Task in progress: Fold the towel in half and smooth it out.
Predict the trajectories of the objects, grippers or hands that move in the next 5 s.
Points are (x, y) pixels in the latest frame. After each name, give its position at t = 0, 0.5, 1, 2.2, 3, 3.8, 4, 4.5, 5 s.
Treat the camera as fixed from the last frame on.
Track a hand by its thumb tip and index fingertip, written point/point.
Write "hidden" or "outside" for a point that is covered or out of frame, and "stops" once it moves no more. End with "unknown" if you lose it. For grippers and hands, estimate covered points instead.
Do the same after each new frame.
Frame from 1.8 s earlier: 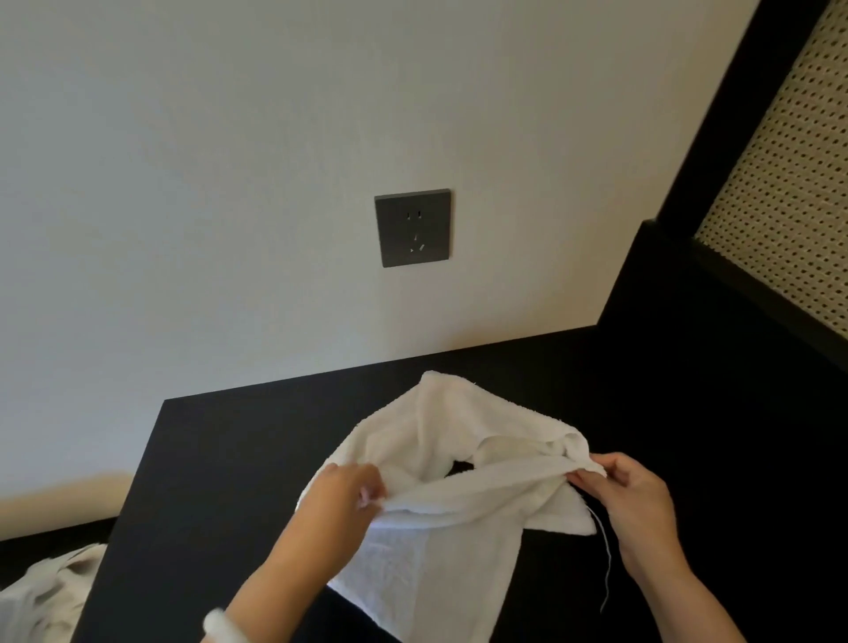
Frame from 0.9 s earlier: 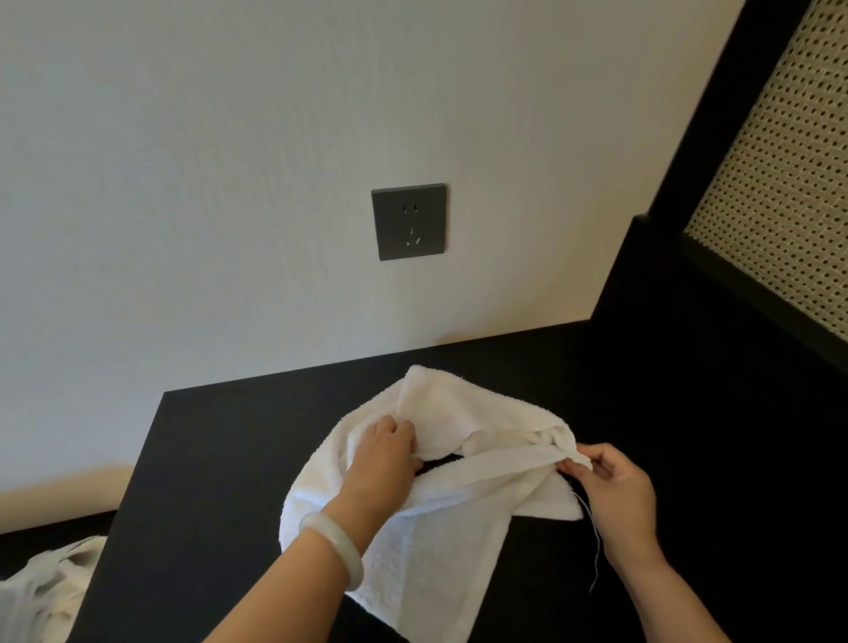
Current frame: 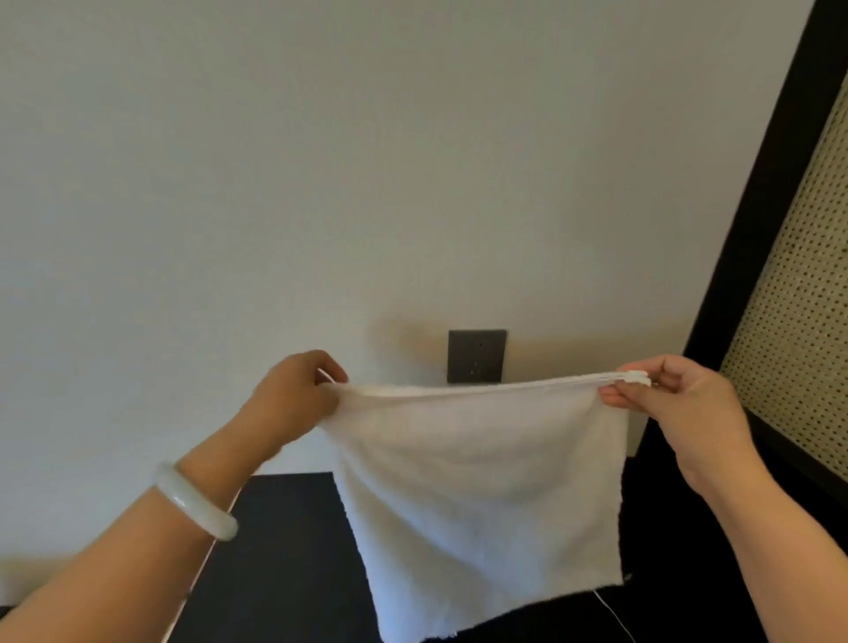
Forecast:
white terry towel with loose thread: (480, 491) (462, 447) (442, 437) (451, 595) (444, 638) (445, 626) stops
left hand: (326, 402)/(344, 392) (268, 353)/(284, 350) (284, 320)/(289, 310) outside outside/(347, 602) (418, 558)/(416, 528) (380, 539)/(375, 511) (416, 538)/(413, 514) (427, 556)/(425, 526)
right hand: (617, 385)/(620, 374) (629, 362)/(624, 355) (603, 344)/(603, 334) outside (513, 631)/(528, 570) (426, 537)/(430, 510) (460, 518)/(469, 483) (448, 519)/(453, 483) (432, 548)/(435, 524)

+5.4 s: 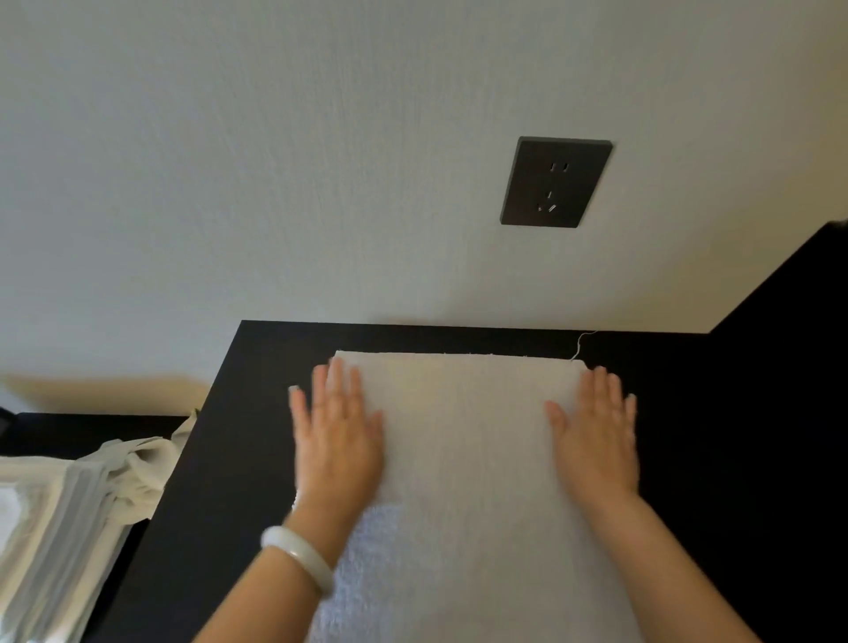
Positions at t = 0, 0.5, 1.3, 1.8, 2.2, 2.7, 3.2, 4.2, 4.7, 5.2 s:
white terry towel with loose thread: (466, 491) (466, 491) (466, 491) (461, 482) (456, 522) (458, 513) (453, 482) (435, 507) stops
left hand: (370, 404)/(348, 368) (345, 471)/(324, 423) (343, 622)/(341, 529) (319, 633)/(331, 614) (329, 540)/(319, 549) (303, 464)/(298, 495) (293, 425)/(294, 438) (513, 472)/(515, 421) stops
right hand: (558, 395)/(592, 369) (589, 455)/(628, 416) (576, 592)/(581, 519) outside/(601, 635) (609, 525)/(603, 527) (589, 437)/(581, 433) (568, 391)/(562, 399) (590, 452)/(612, 441) (600, 455)/(610, 446) (548, 455)/(538, 406)

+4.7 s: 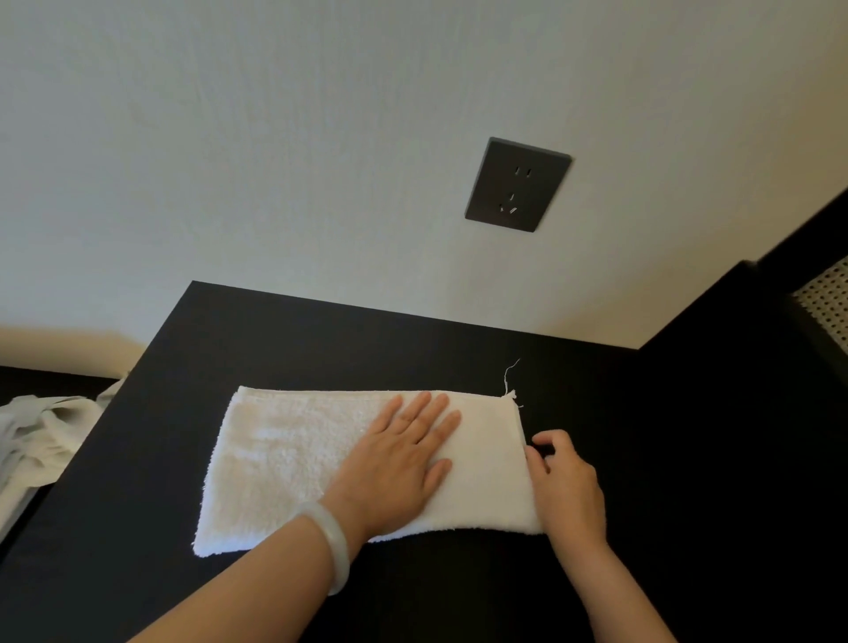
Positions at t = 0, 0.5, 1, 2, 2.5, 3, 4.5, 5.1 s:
left hand: (449, 455)/(456, 407) (448, 457)/(455, 410) (400, 457)/(402, 416) (248, 418)/(230, 391) (255, 380)/(236, 410) (233, 405)/(219, 424) (308, 447)/(300, 407) (311, 449)/(303, 408)
right hand: (530, 447)/(540, 440) (482, 440)/(480, 396) (483, 422)/(489, 384) (310, 436)/(324, 394) (316, 433)/(332, 414) (315, 432)/(329, 414) (385, 450)/(392, 391) (410, 452)/(420, 395)

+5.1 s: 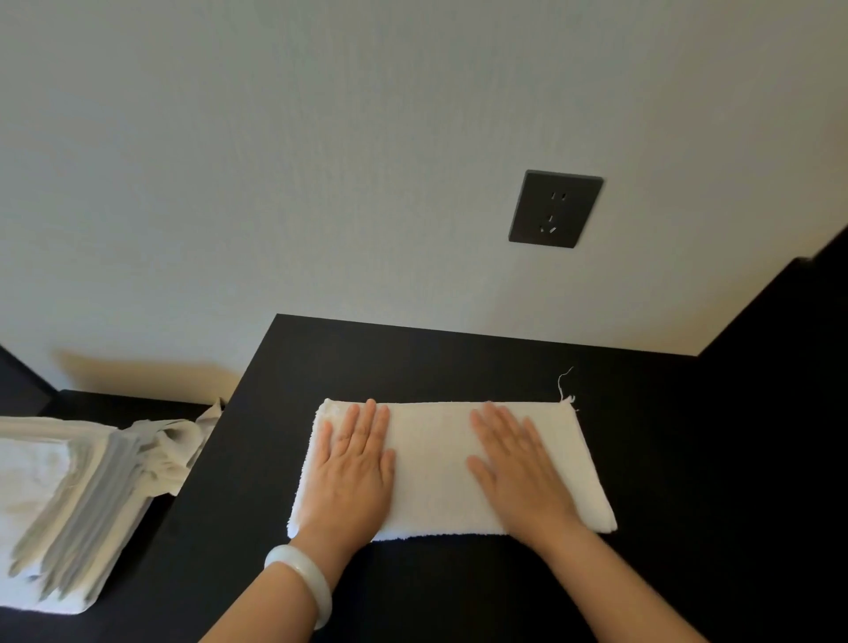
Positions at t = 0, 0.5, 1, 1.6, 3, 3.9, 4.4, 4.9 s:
white terry towel with loose thread: (448, 468) (448, 468) (448, 468) (448, 468) (455, 460) (434, 440) stops
left hand: (384, 452)/(374, 417) (388, 452)/(379, 417) (390, 452)/(382, 415) (432, 444)/(426, 426) (371, 475)/(383, 489) (424, 465)/(429, 452) (392, 462)/(408, 454) (393, 501)/(406, 491)
right hand: (473, 453)/(478, 403) (521, 431)/(533, 390) (549, 433)/(567, 395) (510, 420)/(524, 384) (504, 524)/(502, 505) (562, 476)/(588, 462) (517, 453)/(505, 424) (573, 509)/(563, 491)

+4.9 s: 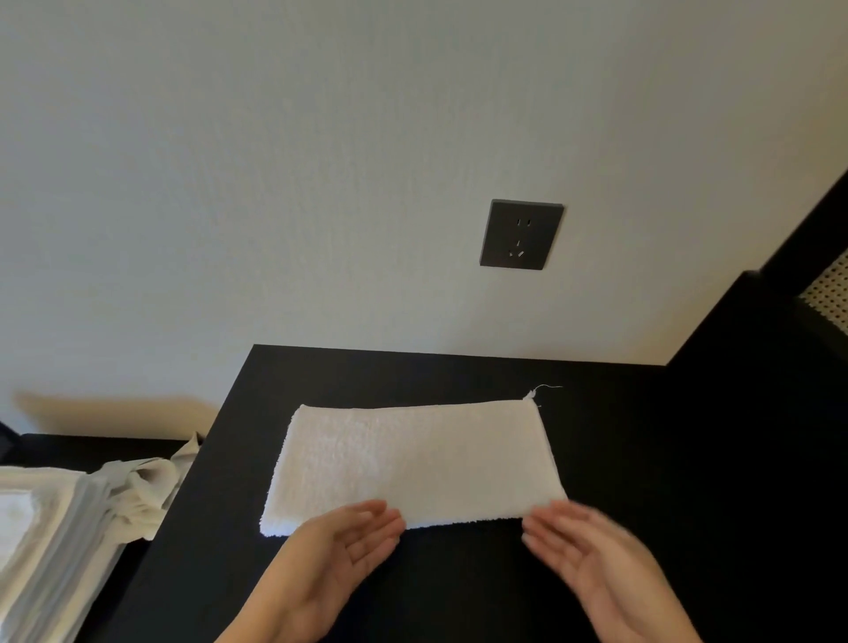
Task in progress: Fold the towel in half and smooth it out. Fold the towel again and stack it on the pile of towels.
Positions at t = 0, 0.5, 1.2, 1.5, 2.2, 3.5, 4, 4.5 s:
white terry towel with loose thread: (415, 464) (413, 447) (397, 442) (355, 513) outside outside outside outside
left hand: (376, 532)/(390, 521) (325, 482)/(335, 494) (298, 459)/(288, 447) (193, 527)/(201, 514) outside outside outside outside
right hand: (555, 527)/(545, 509) (501, 476)/(498, 475) (499, 453)/(508, 434) (456, 486)/(459, 480) (22, 596)/(76, 552) (8, 533)/(46, 515) outside (31, 530)/(84, 493)

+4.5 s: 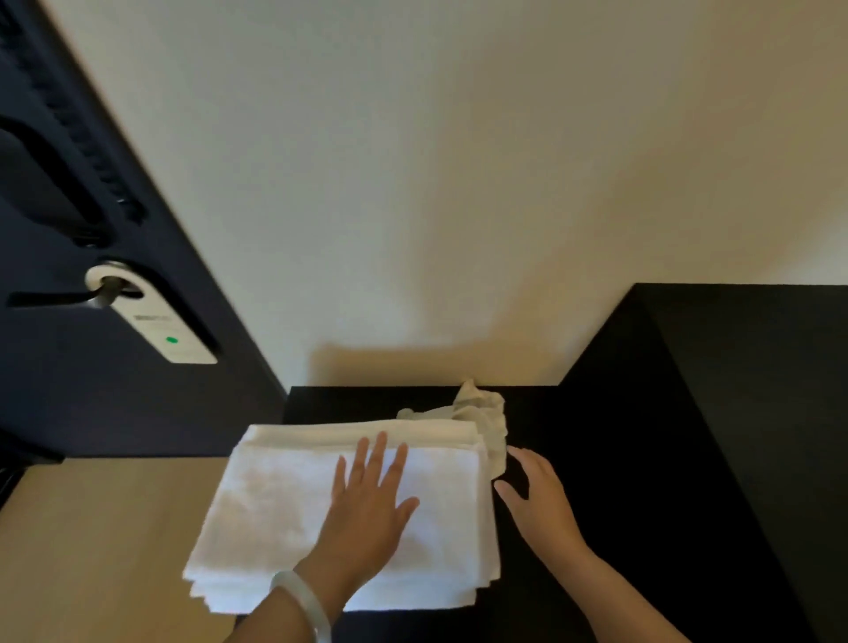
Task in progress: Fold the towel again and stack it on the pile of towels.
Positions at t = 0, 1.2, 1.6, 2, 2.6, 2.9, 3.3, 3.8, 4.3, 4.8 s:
thin white towel: (477, 418) (506, 396) (763, 336) outside outside outside outside outside outside outside
left hand: (420, 500)/(406, 436) (487, 377)/(487, 377) (727, 285)/(727, 268) outside outside outside outside outside outside outside
right hand: (495, 479)/(512, 441) (521, 394)/(526, 379) outside outside outside outside outside outside outside outside

